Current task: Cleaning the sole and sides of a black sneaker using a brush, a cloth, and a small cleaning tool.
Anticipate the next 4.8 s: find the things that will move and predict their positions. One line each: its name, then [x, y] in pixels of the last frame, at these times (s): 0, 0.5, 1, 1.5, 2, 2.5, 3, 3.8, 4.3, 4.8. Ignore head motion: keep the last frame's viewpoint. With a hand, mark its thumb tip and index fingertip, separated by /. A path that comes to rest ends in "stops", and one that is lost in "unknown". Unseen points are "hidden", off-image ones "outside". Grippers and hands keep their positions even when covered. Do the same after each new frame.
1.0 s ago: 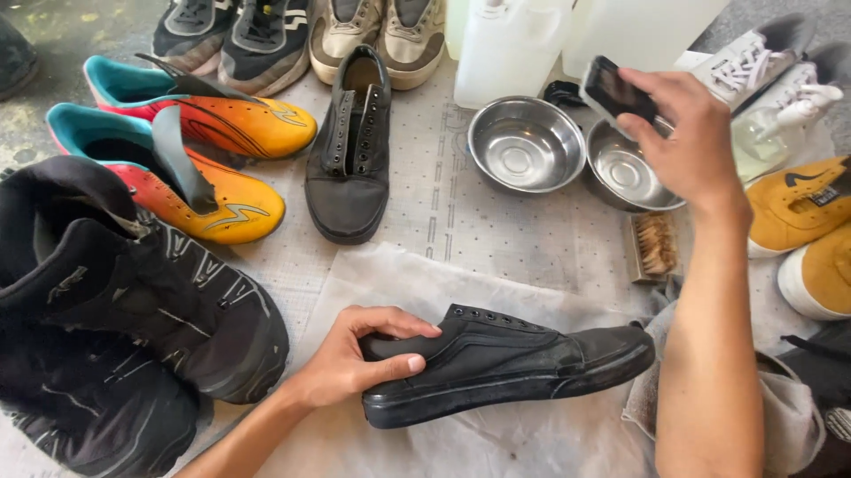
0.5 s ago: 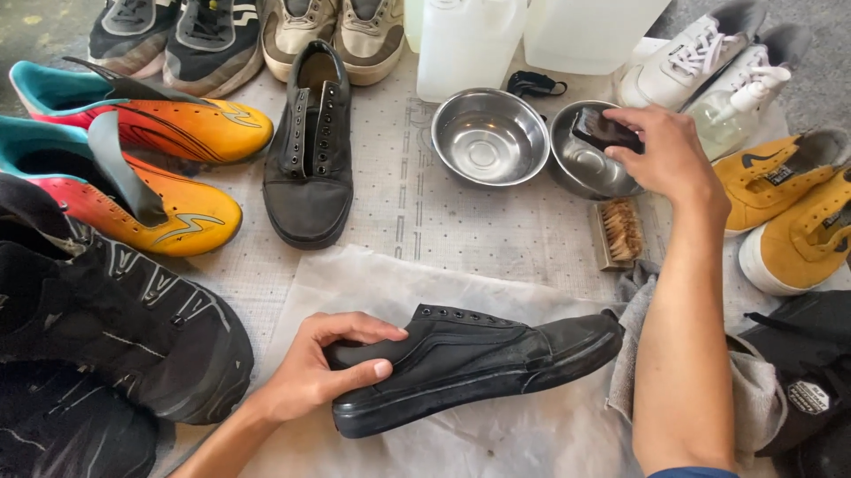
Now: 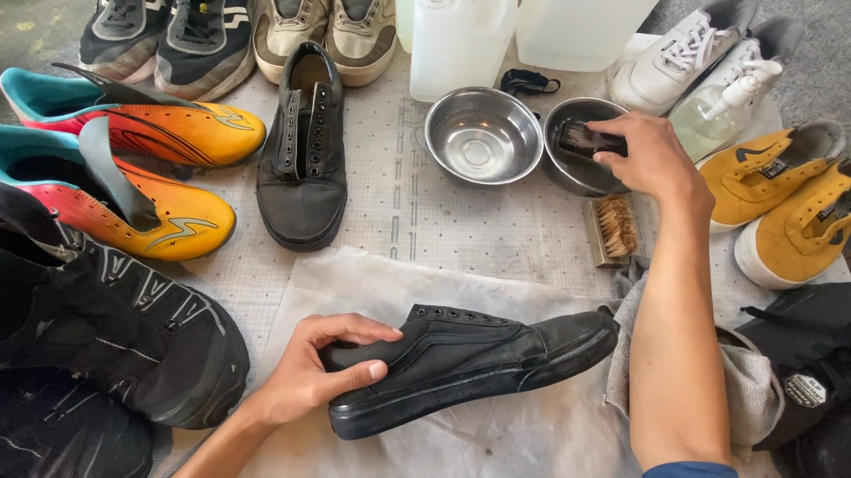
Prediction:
small black cleaning brush: [590, 141] [604, 125] [620, 98] [623, 92] [625, 89] [626, 87] [626, 86] [626, 88] [620, 96] [620, 99]
right hand: [597, 158]/[590, 122] [610, 149]/[609, 105] [614, 128]/[638, 86] [616, 123]/[643, 81] [618, 120]/[646, 75] [618, 119]/[647, 74] [619, 119]/[648, 74] [622, 120]/[645, 74] [621, 118]/[630, 47] [621, 119]/[623, 55]

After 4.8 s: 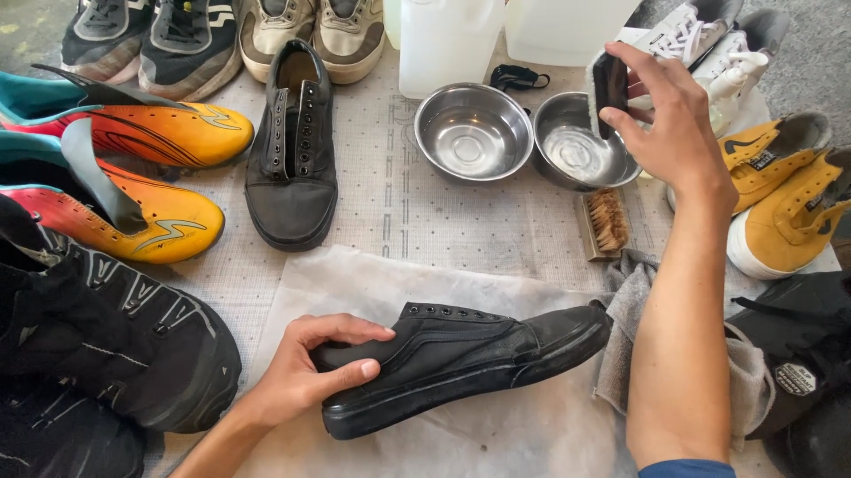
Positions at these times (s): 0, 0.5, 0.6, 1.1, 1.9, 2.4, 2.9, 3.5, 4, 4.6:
small black cleaning brush: [608, 92] [611, 90] [613, 88] [631, 34] [674, 1] [609, 117] [589, 117] [643, 74] [612, 106] [603, 108]
right hand: [609, 112]/[609, 47] [613, 113]/[609, 48] [614, 110]/[610, 46] [609, 37]/[630, 67] [688, 25]/outside [623, 141]/[590, 96] [607, 144]/[590, 87] [647, 106]/[634, 60] [629, 130]/[621, 77] [627, 135]/[614, 86]

